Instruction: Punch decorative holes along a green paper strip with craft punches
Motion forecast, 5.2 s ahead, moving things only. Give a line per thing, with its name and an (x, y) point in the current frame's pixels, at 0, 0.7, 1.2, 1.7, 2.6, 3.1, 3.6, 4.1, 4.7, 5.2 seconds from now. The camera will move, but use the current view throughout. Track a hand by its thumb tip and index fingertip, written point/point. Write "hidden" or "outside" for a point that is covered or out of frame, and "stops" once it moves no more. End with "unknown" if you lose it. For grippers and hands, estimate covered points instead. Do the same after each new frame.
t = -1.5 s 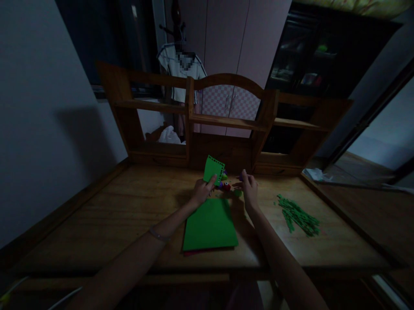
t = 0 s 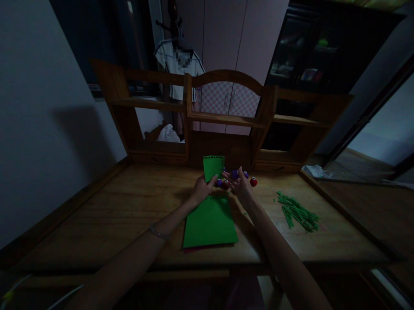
green paper strip with punched holes: (213, 168) (216, 165) (216, 167) (217, 167) (206, 162) stops
left hand: (216, 177)/(216, 184) (215, 174)/(212, 188) (215, 174)/(215, 184) (214, 174)/(215, 181) (208, 171)/(210, 180) stops

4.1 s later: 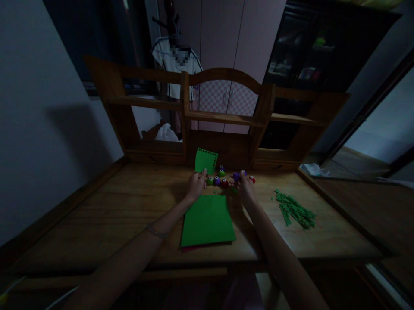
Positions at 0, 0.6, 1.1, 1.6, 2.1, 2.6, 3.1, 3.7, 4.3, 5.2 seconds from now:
purple craft punch: (237, 177) (235, 176) (233, 175) (219, 183) (219, 182) (225, 179) (219, 183) stops
right hand: (241, 171)/(236, 176) (238, 172)/(237, 173) (231, 176)/(233, 174) (218, 188)/(218, 181) (218, 186)/(219, 181) (224, 179)/(224, 177) (219, 187)/(220, 181) stops

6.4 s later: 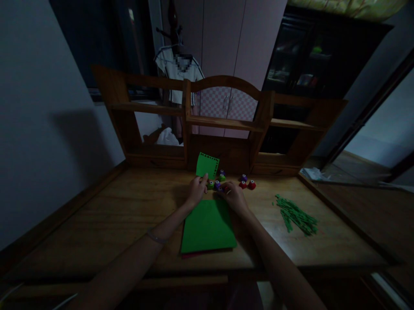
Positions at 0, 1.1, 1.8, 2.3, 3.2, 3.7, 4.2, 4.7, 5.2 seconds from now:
red craft punch: (243, 184) hidden (242, 184) (238, 176) (225, 180) (223, 180) stops
left hand: (208, 176)/(208, 185) (208, 176)/(208, 185) (208, 176)/(208, 185) (210, 175)/(211, 185) (216, 183)/(211, 194) (214, 182)/(209, 193) stops
right hand: (220, 192)/(221, 189) (231, 184)/(228, 182) (241, 189)/(238, 182) (240, 176)/(236, 172) (226, 185)/(225, 178) (224, 186)/(224, 179) stops

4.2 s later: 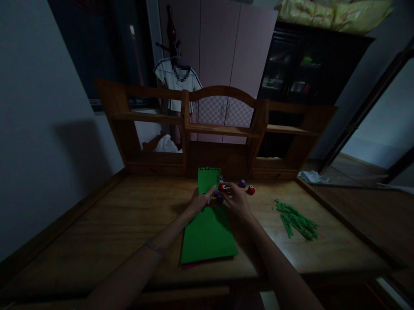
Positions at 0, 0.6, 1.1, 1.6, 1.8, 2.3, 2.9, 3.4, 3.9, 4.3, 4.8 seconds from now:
green paper strip with punched holes: (208, 180) (207, 179) (207, 180) (207, 181) (207, 179) (209, 181) (211, 182) (212, 183) (214, 183) stops
left hand: (215, 188)/(210, 199) (214, 187)/(210, 198) (213, 187)/(211, 197) (214, 187)/(211, 196) (214, 187)/(211, 196) (215, 188)/(215, 195) (216, 187)/(217, 188) (217, 188)/(218, 191) (215, 188)/(217, 195) stops
right hand: (224, 193)/(223, 185) (222, 194)/(222, 187) (223, 194)/(222, 187) (223, 193)/(223, 185) (223, 193)/(222, 186) (223, 192)/(222, 185) (221, 194)/(220, 187) (222, 194)/(220, 186) (222, 195)/(221, 189) (219, 197)/(218, 192) (219, 196)/(218, 193)

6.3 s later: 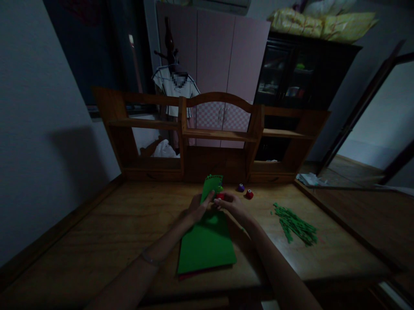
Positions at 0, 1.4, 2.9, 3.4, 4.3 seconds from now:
red craft punch: (221, 197) (221, 194) (222, 194) (221, 198) (227, 192)
right hand: (218, 201)/(216, 198) (221, 198)/(221, 192) (220, 196)/(220, 193) (220, 194)/(219, 197) (229, 189)/(226, 190)

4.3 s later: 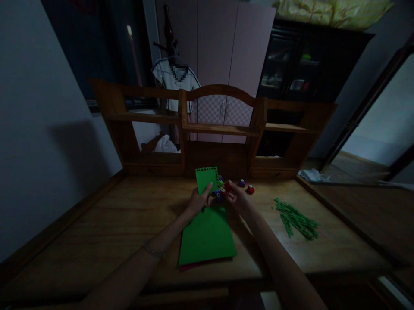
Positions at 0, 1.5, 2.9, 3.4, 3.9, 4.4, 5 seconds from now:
green paper strip with punched holes: (206, 180) (206, 179) (211, 175) (212, 174) (212, 174) (212, 176) (215, 174)
left hand: (212, 186)/(212, 197) (216, 190)/(215, 198) (215, 188)/(214, 195) (216, 189)/(213, 195) (217, 191)/(215, 191) stops

